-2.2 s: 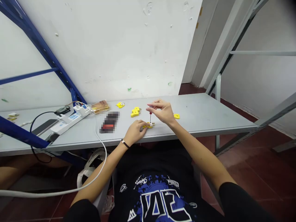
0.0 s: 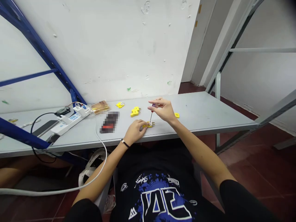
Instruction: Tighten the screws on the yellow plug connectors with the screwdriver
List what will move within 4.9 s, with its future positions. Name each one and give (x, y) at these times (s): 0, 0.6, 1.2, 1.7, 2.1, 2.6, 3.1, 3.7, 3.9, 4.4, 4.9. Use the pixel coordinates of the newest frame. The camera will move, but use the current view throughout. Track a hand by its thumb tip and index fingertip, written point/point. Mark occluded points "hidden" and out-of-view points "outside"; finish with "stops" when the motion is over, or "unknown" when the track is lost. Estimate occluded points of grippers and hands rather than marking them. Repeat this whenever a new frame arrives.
right hand: (148, 108)/(148, 102) (149, 106)/(148, 101) (148, 106)/(147, 102) (149, 106)/(146, 102) (149, 105)/(146, 102) (148, 106)/(146, 101) (149, 106)/(146, 102) (151, 128)/(149, 120) (151, 128)/(149, 124) (151, 126)/(147, 125) (150, 126)/(147, 124)

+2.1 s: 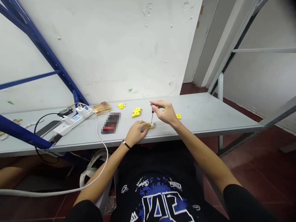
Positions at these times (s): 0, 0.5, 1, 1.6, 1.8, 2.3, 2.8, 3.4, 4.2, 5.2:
left hand: (148, 128)/(151, 127) (148, 128)/(151, 126) (148, 128)/(151, 127) (148, 128)/(152, 124) (148, 128)/(153, 125) (148, 126)/(151, 127) (148, 126)/(149, 127) (148, 127)/(147, 128) (153, 107)/(152, 113) (153, 125)/(152, 119)
right hand: (151, 106)/(148, 103) (150, 107)/(148, 102) (151, 107)/(148, 103) (152, 129)/(151, 121) (153, 129)/(151, 125) (152, 127)/(149, 126) (151, 128)/(148, 125) (150, 128)/(147, 126) (151, 111)/(150, 111) (174, 109)/(173, 111)

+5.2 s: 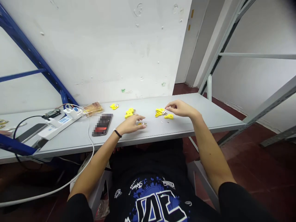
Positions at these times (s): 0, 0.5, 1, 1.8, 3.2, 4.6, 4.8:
white plug insert with metal prongs: (142, 123) (143, 125) (143, 126) (143, 124) (162, 115) stops
right hand: (166, 110)/(166, 112) (158, 116)/(158, 118) (153, 120)/(153, 122) (146, 126)/(146, 126) (161, 117)/(166, 121) stops

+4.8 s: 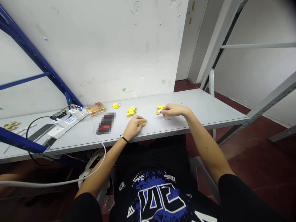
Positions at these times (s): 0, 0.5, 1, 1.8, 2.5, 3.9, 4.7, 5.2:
purple-handled screwdriver: hidden hidden hidden hidden (163, 126) (150, 124) (150, 109) (151, 110)
white plug insert with metal prongs: (160, 112) (160, 111) (160, 111) (162, 112) (146, 117) (145, 119) (147, 121) (147, 121)
left hand: (145, 124)/(147, 122) (144, 123)/(146, 122) (144, 123)/(149, 120) (148, 124)/(149, 115) (146, 120)/(148, 112) (147, 120)/(148, 115) (150, 123)/(147, 118) (150, 123)/(148, 119)
right hand: (160, 114)/(165, 118) (160, 114)/(165, 118) (160, 114)/(165, 117) (161, 113)/(167, 116) (148, 118)/(154, 120) (141, 106)/(144, 109) (151, 110)/(156, 100) (150, 111)/(155, 101)

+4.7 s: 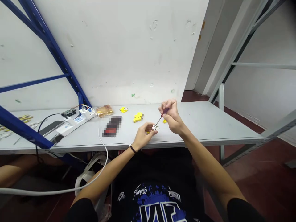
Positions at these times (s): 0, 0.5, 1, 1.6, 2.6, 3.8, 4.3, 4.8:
right hand: (162, 117)/(169, 109) (161, 118)/(167, 109) (161, 117)/(168, 109) (159, 117)/(164, 110) (159, 110)/(153, 104) (157, 113)/(155, 108) stops

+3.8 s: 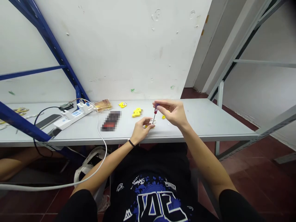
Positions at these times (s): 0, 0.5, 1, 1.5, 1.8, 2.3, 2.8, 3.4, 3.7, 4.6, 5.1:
purple-handled screwdriver: (155, 113) (156, 112) (155, 112) (155, 113) (156, 112) (157, 113) (178, 100) (188, 97) (188, 97) (172, 102) (170, 103)
white plug insert with metal prongs: (152, 122) (151, 122) (150, 120) (150, 120) (150, 121) (150, 121) (156, 115) hidden hidden (161, 109) (160, 107)
left hand: (155, 125)/(153, 120) (155, 125)/(153, 120) (153, 122)/(151, 118) (154, 123)/(151, 118) (154, 124)/(151, 119) (152, 125)/(151, 118) (157, 116)/(161, 116) (164, 119)/(165, 123) (163, 117)/(164, 122) (164, 113)/(163, 107) (163, 112)/(161, 107)
right hand: (155, 108)/(154, 103) (155, 108)/(153, 102) (156, 108)/(155, 104) (156, 109)/(154, 105) (156, 109)/(153, 105) (156, 108)/(155, 106) (179, 96)/(180, 93) (189, 92)/(190, 89) (190, 92)/(190, 89) (174, 99)/(173, 93) (169, 103)/(171, 98)

